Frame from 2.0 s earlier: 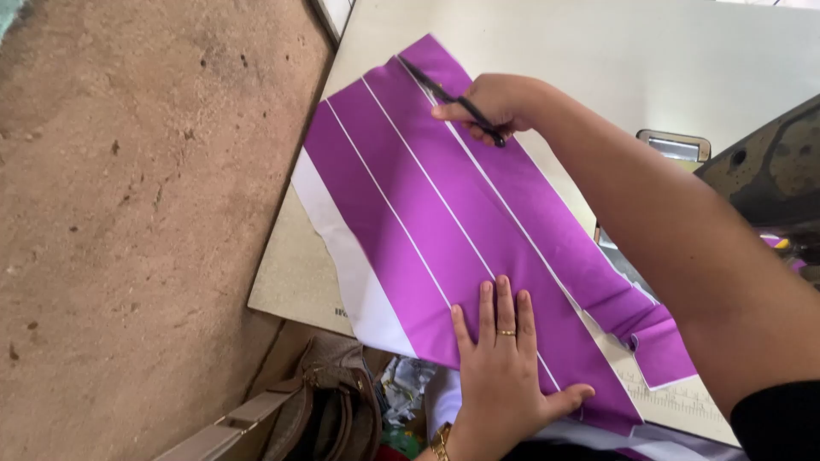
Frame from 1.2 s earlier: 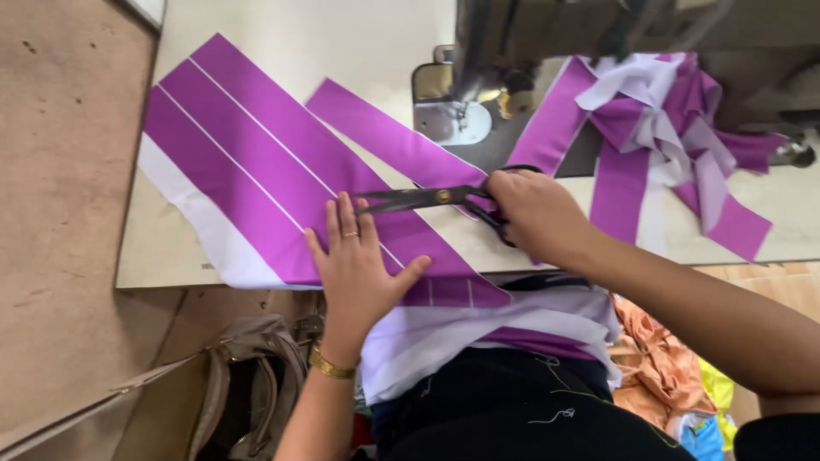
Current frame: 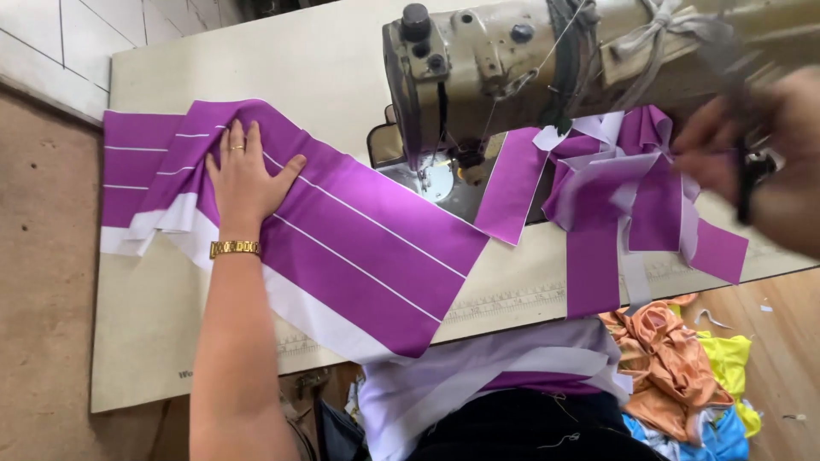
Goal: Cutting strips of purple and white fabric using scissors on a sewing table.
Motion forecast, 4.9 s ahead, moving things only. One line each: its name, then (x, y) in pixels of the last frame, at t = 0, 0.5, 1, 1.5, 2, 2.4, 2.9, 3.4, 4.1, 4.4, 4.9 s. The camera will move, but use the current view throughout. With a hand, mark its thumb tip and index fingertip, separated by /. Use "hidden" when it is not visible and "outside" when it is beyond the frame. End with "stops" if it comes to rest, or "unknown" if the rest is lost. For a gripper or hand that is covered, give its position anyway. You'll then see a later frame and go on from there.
black scissors: (741, 109) (573, 229) (532, 286) (532, 346) (516, 325) (514, 325) (517, 330) (500, 322) (493, 318) (490, 316) (505, 327)
purple and white striped fabric panel: (295, 218) (284, 239) (267, 228) (283, 236) (283, 236) (283, 236) (283, 236) (283, 236) (286, 239) (285, 241) (281, 230)
purple fabric strip: (641, 179) (613, 176) stops
left hand: (304, 154)/(252, 119) (357, 231)/(299, 188) (379, 297)/(315, 235) (404, 298)/(323, 241) (412, 303)/(330, 245) (413, 302)/(330, 244) (413, 302)/(330, 245) (418, 308)/(334, 246) (432, 321)/(347, 257) (435, 323)/(351, 258) (413, 294)/(327, 239)
right hand: (702, 159)/(696, 158) (619, 265)/(614, 231) (582, 336)/(544, 305) (578, 355)/(555, 387) (555, 352)/(531, 363) (551, 365)/(532, 367) (552, 370)/(536, 369) (531, 362)/(527, 371) (521, 351)/(514, 363) (518, 357)/(509, 361) (533, 363)/(523, 370)

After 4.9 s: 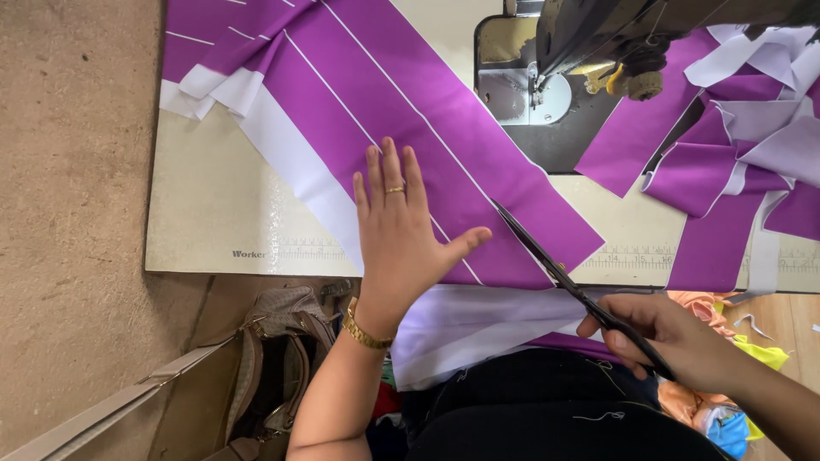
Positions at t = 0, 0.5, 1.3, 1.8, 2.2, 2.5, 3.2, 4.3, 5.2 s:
black scissors: (577, 292) (573, 297) (570, 295) (550, 280) (539, 262) (537, 263) (520, 239) (500, 212) (484, 197)
purple and white striped fabric panel: (361, 128) (360, 133) (358, 128) (357, 129) (350, 126) stops
left hand: (490, 235)/(408, 151) (492, 248)/(411, 159) (495, 251)/(412, 160) (500, 260)/(414, 168) (507, 269)/(418, 176) (508, 272)/(420, 179) (514, 273)/(424, 185) (515, 274)/(428, 186) (515, 277)/(432, 191)
right hand: (602, 337)/(584, 341) (608, 345)/(585, 349) (594, 340)/(578, 348) (568, 324)/(558, 329) (569, 300)/(553, 321) (562, 304)/(549, 321) (537, 274)/(551, 298) (515, 248)/(547, 271) (493, 230)/(529, 256)

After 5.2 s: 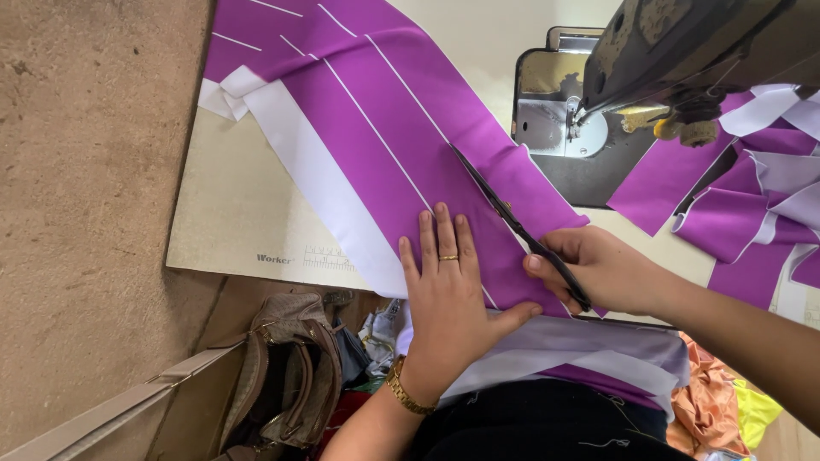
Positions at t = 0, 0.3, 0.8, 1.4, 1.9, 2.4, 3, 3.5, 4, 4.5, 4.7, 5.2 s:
black scissors: (515, 225) (500, 206) (505, 212) (557, 255) (553, 265) (555, 278) (517, 235) (508, 220) (497, 209) (486, 188) (483, 188) (473, 166)
purple and white striped fabric panel: (387, 147) (387, 147) (387, 147) (399, 169) (373, 150) (378, 108) stops
left hand: (539, 308)/(464, 215) (540, 309)/(463, 217) (544, 317)/(465, 221) (397, 113)/(348, 83) outside (465, 156)/(394, 69) (477, 247)/(408, 144) stops
right hand: (522, 260)/(557, 289) (508, 234)/(521, 261) (514, 243)/(528, 269) (568, 289)/(598, 312) (569, 302)/(582, 321) (575, 306)/(556, 330) (534, 270)/(522, 291) (522, 256)/(516, 281) (502, 241)/(515, 270) (489, 216)/(502, 247) (485, 219)/(505, 249) (476, 188)/(485, 223)

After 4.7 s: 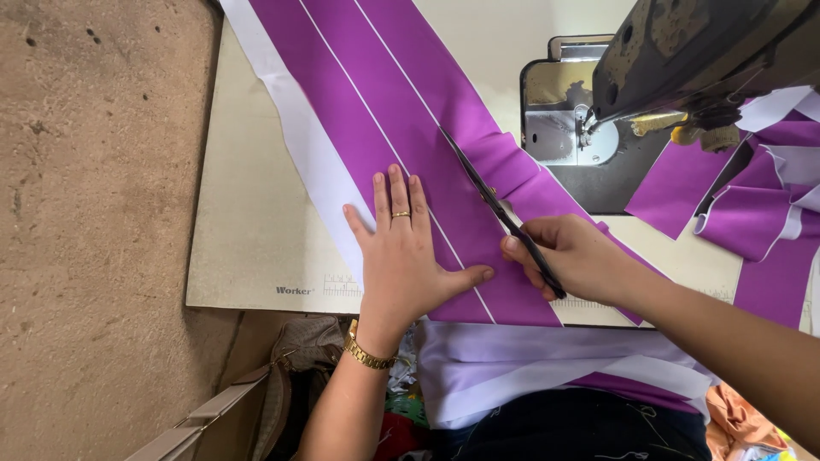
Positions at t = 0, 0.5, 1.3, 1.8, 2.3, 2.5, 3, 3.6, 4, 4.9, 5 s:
black scissors: (497, 209) (485, 188) (471, 171) (459, 148) (460, 149) (449, 135) (436, 113) (425, 98) (416, 92) (398, 57) (399, 57)
right hand: (502, 240)/(525, 269) (491, 210)/(501, 243) (469, 199)/(491, 228) (450, 168)/(474, 201) (447, 171)/(481, 201) (439, 149)/(466, 186) (429, 125)/(450, 164) (412, 107)/(442, 146) (395, 96)/(429, 137) (374, 62)/(405, 88) (374, 65)/(415, 97)

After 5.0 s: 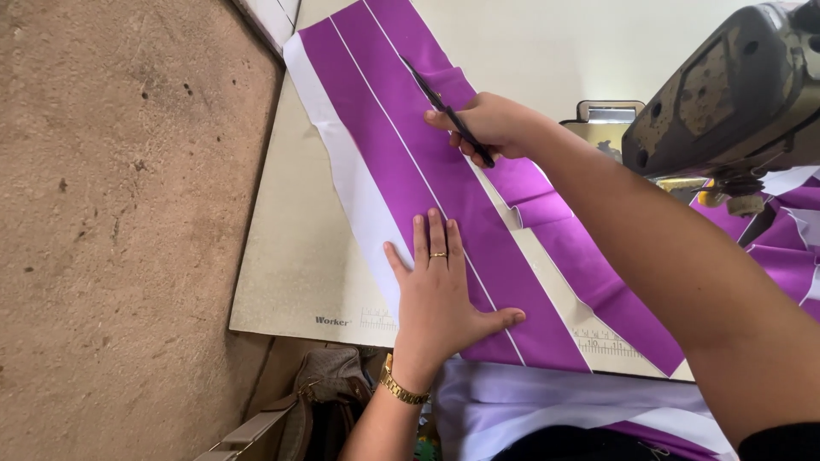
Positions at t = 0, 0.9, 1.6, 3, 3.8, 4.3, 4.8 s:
black scissors: (445, 109) (429, 89) (414, 64) (397, 28) (414, 87) (746, 179) (722, 299)
purple and white striped fabric panel: (419, 173) (419, 173) (419, 173) (419, 173) (427, 169) (419, 156) (433, 190)
purple fabric strip: (525, 186) (525, 186) (525, 186) (525, 186) (536, 193) (671, 229) (734, 240)
left hand: (525, 317)/(451, 218) (526, 317)/(451, 217) (526, 320)/(450, 215) (537, 334)/(449, 219) (536, 296)/(457, 202) (521, 243)/(444, 153) (497, 185)/(427, 124)
right hand: (422, 115)/(456, 143) (411, 101)/(446, 119) (391, 69)/(430, 93) (376, 37)/(412, 55) (464, 123)/(460, 105) outside unknown

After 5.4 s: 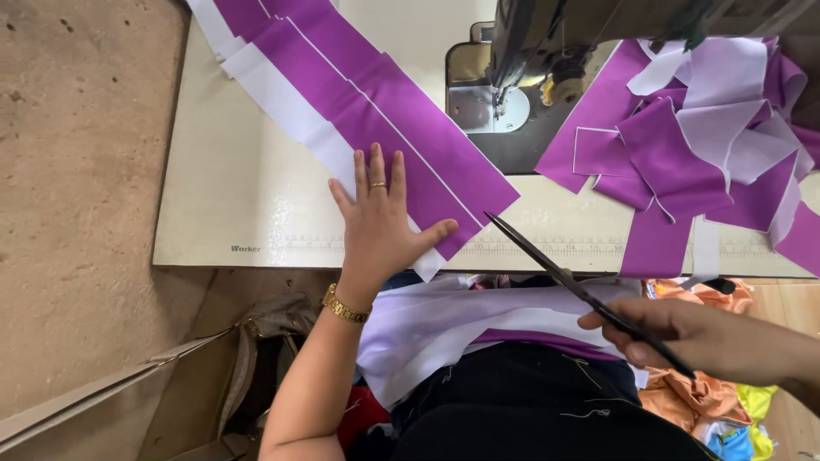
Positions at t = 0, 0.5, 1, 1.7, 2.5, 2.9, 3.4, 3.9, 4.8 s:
black scissors: (574, 287) (575, 313) (581, 305) (566, 310) (545, 279) (542, 276) (546, 288) (526, 266) (510, 245)
purple and white striped fabric panel: (352, 122) (357, 115) (354, 105) (370, 102) (370, 102) (370, 102) (370, 102) (365, 97) (356, 93)
left hand: (456, 223)/(395, 150) (449, 207)/(393, 147) (447, 202)/(395, 144) (454, 209)/(399, 145) (464, 228)/(408, 145) (463, 229)/(406, 147) (463, 228)/(406, 148) (464, 232)/(397, 147) (470, 241)/(397, 153)
right hand: (620, 348)/(580, 329) (617, 358)/(585, 361) (622, 348)/(590, 352) (628, 322)/(570, 360) (578, 321)/(553, 321) (568, 316)/(551, 325) (575, 331)/(554, 337) (548, 302)/(532, 311) (527, 276)/(516, 293)

